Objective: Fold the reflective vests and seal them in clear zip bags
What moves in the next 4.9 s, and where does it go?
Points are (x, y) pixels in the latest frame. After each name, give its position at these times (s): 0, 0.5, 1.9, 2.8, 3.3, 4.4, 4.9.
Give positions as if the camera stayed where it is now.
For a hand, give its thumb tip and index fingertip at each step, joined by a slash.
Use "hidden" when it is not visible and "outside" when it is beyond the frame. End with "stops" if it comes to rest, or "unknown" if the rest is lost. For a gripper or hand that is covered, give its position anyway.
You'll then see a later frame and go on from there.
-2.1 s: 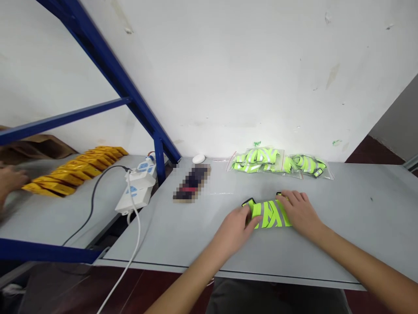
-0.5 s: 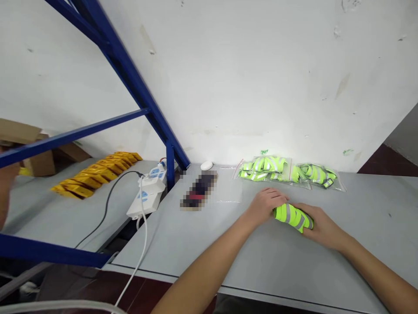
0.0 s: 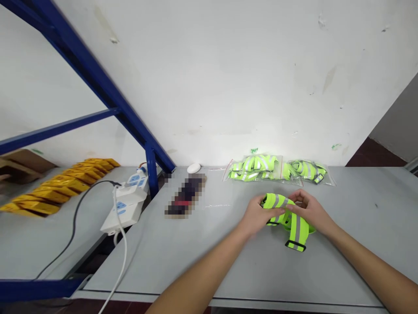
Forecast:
neon yellow reflective vest: (287, 218) (276, 210) (284, 200) (292, 199) (297, 197) (293, 203) (294, 207)
left hand: (286, 210)/(283, 203) (281, 203)/(277, 201) (279, 203)/(279, 198) (274, 200)/(259, 198) (284, 206)/(279, 214) (295, 216)/(289, 199) (287, 223)/(283, 190)
right hand: (286, 206)/(288, 201) (280, 211)/(281, 193) (290, 204)/(299, 182) (297, 201)/(292, 192) (299, 197)/(296, 193) (299, 202)/(291, 194) (294, 209)/(292, 201)

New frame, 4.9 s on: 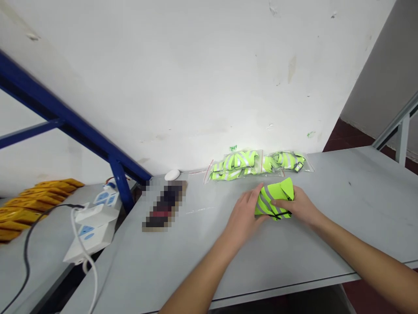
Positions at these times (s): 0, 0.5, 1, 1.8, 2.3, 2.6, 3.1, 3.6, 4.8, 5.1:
neon yellow reflective vest: (274, 199) (275, 214) (269, 209) (264, 205) (253, 198) (255, 196) (252, 193) (256, 195) (261, 197) (261, 196)
left hand: (269, 216)/(263, 184) (268, 208)/(275, 202) (270, 201)/(270, 195) (260, 194)/(263, 194) (252, 190)/(248, 185) (253, 191)/(249, 186) (251, 189)/(245, 183) (253, 190)/(251, 183) (264, 197)/(257, 191) (258, 196)/(256, 190)
right hand: (273, 201)/(272, 194) (276, 208)/(273, 198) (270, 194)/(270, 178) (268, 193)/(279, 189) (266, 211)/(269, 209) (266, 209)/(269, 206) (266, 195)/(274, 195) (262, 201)/(271, 202) (265, 200)/(261, 194) (265, 195)/(263, 193)

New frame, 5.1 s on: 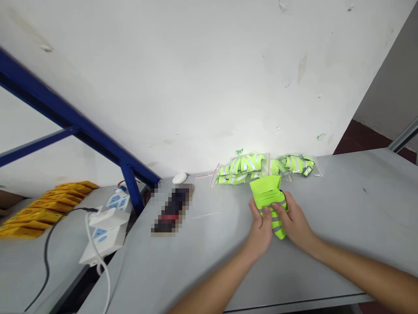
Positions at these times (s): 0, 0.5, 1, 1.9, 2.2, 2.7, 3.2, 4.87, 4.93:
neon yellow reflective vest: (270, 204) (271, 211) (273, 212) (272, 207) (271, 211) (275, 208) (272, 214) (294, 194) (295, 194)
clear zip bag with red seal: (205, 194) (205, 194) (205, 194) (205, 194) (205, 194) (205, 194) (205, 194) (249, 244) (256, 245)
left hand: (267, 205)/(264, 196) (265, 206)/(268, 201) (262, 201)/(264, 197) (264, 208)/(262, 210) (250, 207)/(255, 214) (255, 205)/(256, 213) (263, 205)/(256, 206) (250, 236)/(241, 258) (263, 225)/(255, 243)
right hand: (274, 203)/(272, 200) (271, 212)/(269, 208) (274, 208)/(270, 200) (276, 207)/(270, 196) (276, 207)/(272, 198) (281, 202)/(277, 193) (277, 210)/(271, 201) (292, 187)/(297, 183) (293, 185)/(299, 181)

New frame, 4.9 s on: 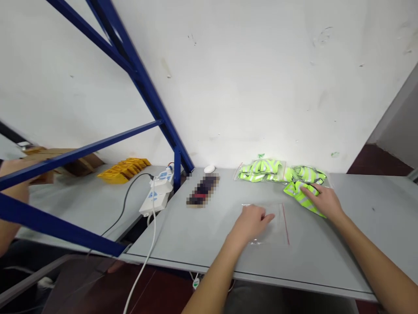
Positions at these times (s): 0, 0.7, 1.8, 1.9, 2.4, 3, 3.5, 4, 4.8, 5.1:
neon yellow reflective vest: (303, 196) (312, 210) (301, 205) (299, 204) (292, 200) (287, 201) (287, 199) (279, 188) (279, 190) (277, 186)
clear zip bag with red seal: (265, 224) (272, 202) (270, 181) (268, 178) (270, 173) (272, 179) (272, 176) (278, 171) (279, 181) (278, 179)
left hand: (273, 211)/(264, 225) (287, 206)/(288, 213) (289, 200)/(296, 198) (288, 197)/(293, 190) (294, 192)/(286, 184) (295, 199)/(296, 196) (297, 200)/(297, 195) (292, 194)/(289, 188) (293, 196)/(296, 199) (287, 192)/(290, 199)
right hand: (302, 187)/(308, 187) (304, 199)/(314, 207) (295, 191)/(291, 193) (295, 192)/(292, 194) (296, 188)/(292, 190) (298, 190)/(296, 183) (299, 186)/(292, 189) (298, 188)/(296, 200) (296, 194)/(301, 204) (296, 197)/(302, 208)

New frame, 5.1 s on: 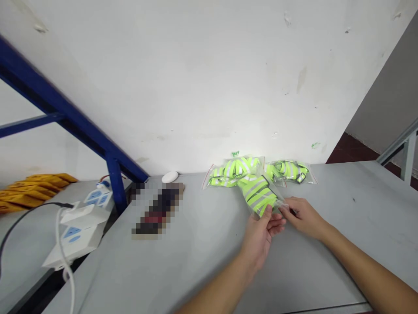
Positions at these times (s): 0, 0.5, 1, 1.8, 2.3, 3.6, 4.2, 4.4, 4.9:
neon yellow reflective vest: (259, 196) (278, 209) (273, 210) (269, 220) (269, 237) (273, 231) (273, 235) stops
clear zip bag with red seal: (259, 194) (278, 209) (274, 208) (269, 217) (269, 230) (273, 226) (273, 230) (272, 231) (274, 233)
left hand: (272, 204)/(274, 210) (285, 238)/(264, 231) (263, 210)/(267, 193) (256, 209)/(268, 193) (250, 188)/(264, 194) (257, 194)/(258, 198) (271, 198)/(274, 198) (269, 198)/(274, 197) (269, 198)/(276, 200)
right hand: (281, 206)/(290, 219) (298, 201)/(306, 220) (282, 219)/(284, 202) (269, 213)/(271, 216) (276, 191)/(281, 199) (281, 191)/(283, 196) (278, 196)/(279, 202) (277, 197)/(283, 203) (276, 200)/(280, 205)

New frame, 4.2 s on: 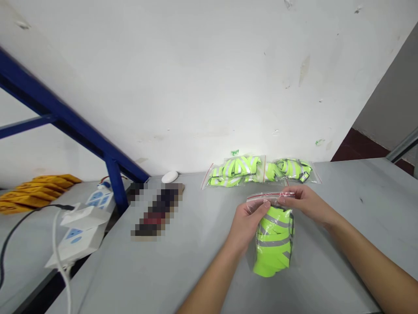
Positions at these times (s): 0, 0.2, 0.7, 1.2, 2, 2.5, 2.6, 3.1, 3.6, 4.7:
neon yellow reflective vest: (274, 241) (273, 242) (274, 244) (272, 249) (273, 245) (273, 244) (273, 244) (273, 249) (274, 247) (282, 236)
left hand: (272, 201)/(276, 200) (269, 200)/(275, 199) (270, 200)/(278, 202) (273, 203)/(275, 204) (262, 199)/(261, 203) (256, 194)/(258, 202) (256, 194)/(257, 201) (267, 202)/(268, 203) (266, 201)/(268, 206) (274, 214)/(274, 195)
right hand: (279, 198)/(281, 204) (278, 200)/(285, 206) (277, 203)/(281, 208) (274, 205)/(277, 210) (276, 202)/(282, 208) (277, 202)/(280, 207) (277, 202)/(280, 206) (274, 205)/(278, 209) (276, 202)/(281, 208) (291, 207)/(303, 216)

